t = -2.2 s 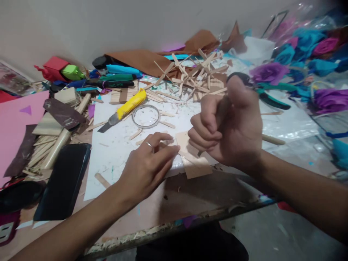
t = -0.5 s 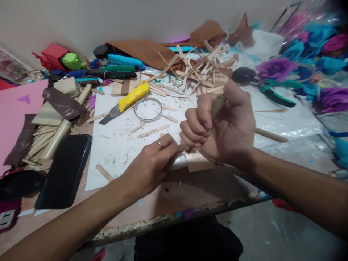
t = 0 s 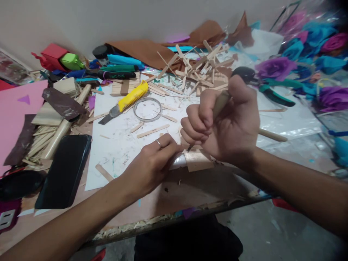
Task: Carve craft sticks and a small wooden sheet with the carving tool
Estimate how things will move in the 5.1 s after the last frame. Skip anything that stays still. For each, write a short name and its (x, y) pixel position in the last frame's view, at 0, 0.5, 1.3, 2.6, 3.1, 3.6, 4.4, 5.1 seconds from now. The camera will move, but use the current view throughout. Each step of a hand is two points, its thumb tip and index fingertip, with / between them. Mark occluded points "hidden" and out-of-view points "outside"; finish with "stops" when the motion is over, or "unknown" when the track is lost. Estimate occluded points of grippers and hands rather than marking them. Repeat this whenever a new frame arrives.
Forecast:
wooden-handled carving tool: (215, 113) (215, 111) (213, 115) (216, 122) (212, 115) (207, 112) (203, 113) (193, 113)
left hand: (172, 157)/(187, 152) (174, 156)/(187, 155) (177, 162)/(185, 161) (182, 153)/(177, 162) (182, 152)/(177, 162) (182, 154)/(178, 162) (182, 154)/(178, 163) (180, 160)/(181, 169)
right hand: (225, 62)/(220, 126) (223, 64)/(222, 125) (217, 67)/(219, 128) (255, 60)/(225, 140) (247, 55)/(215, 131) (231, 52)/(213, 121) (228, 53)/(207, 124) (193, 63)/(196, 115)

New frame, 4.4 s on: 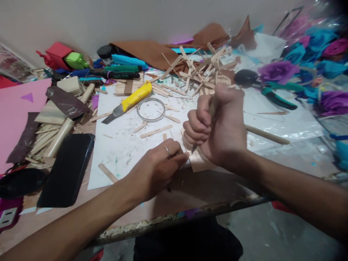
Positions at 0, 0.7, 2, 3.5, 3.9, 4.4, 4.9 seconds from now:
wooden-handled carving tool: (210, 115) (200, 113) (211, 109) (217, 100) (213, 111) (211, 118) (224, 110)
left hand: (185, 155)/(181, 164) (183, 160)/(184, 169) (189, 154)/(180, 162) (185, 159)/(189, 162) (181, 159)/(187, 162) (182, 157)/(186, 158) (182, 158)/(186, 158)
right hand: (237, 56)/(213, 125) (201, 65)/(201, 116) (218, 57)/(217, 114) (223, 56)/(219, 101) (228, 47)/(215, 113) (208, 64)/(217, 126) (230, 42)/(232, 123)

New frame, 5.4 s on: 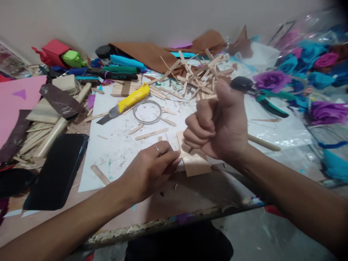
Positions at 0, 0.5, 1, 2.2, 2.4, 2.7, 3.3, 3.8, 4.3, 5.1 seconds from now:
wooden-handled carving tool: (213, 118) (209, 127) (193, 136) (166, 135) stops
wooden craft stick: (189, 153) (188, 155) (183, 156) (168, 142) (168, 144) (169, 145) (170, 143) (167, 151) stops
left hand: (177, 161)/(180, 162) (178, 160)/(180, 161) (179, 161)/(183, 161) (164, 149)/(164, 151) (165, 150)/(167, 154) (165, 152)/(165, 157) (165, 151)/(165, 155) (168, 153)/(166, 160) (168, 156)/(165, 163) (170, 154)/(169, 163)
right hand: (207, 78)/(219, 130) (197, 93)/(215, 136) (186, 117)/(209, 150) (173, 145)/(176, 149) (172, 147)/(175, 151) (171, 149)/(176, 153) (171, 148)/(172, 150) (170, 154)/(176, 157) (168, 160)/(181, 163) (171, 158)/(184, 162)

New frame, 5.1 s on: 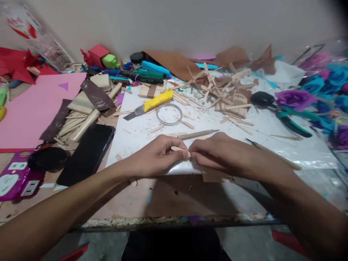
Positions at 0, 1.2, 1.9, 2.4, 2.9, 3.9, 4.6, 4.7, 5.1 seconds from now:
wooden craft stick: (186, 152) (188, 150) (189, 148) (183, 145) (188, 147) (185, 152) stops
left hand: (190, 154)/(187, 162) (187, 152)/(185, 159) (187, 151)/(187, 150) (185, 148)/(186, 145) (184, 150)/(186, 154) (183, 152)/(184, 158) stops
right hand: (192, 157)/(202, 163) (194, 154)/(197, 162) (195, 150)/(196, 155) (196, 150)/(190, 147) (196, 148)/(192, 152) (187, 152)/(192, 156) stops

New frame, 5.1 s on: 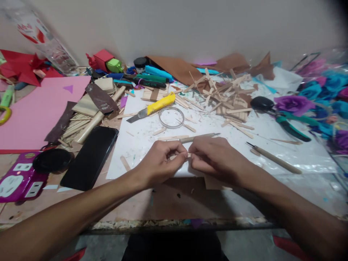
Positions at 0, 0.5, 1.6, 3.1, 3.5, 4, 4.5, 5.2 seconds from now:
wooden craft stick: (188, 154) (188, 154) (197, 156) stops
left hand: (185, 156)/(186, 163) (186, 154)/(186, 162) (181, 163)/(187, 164) (185, 164)/(191, 166) (189, 158)/(189, 156) (188, 156)/(188, 158) stops

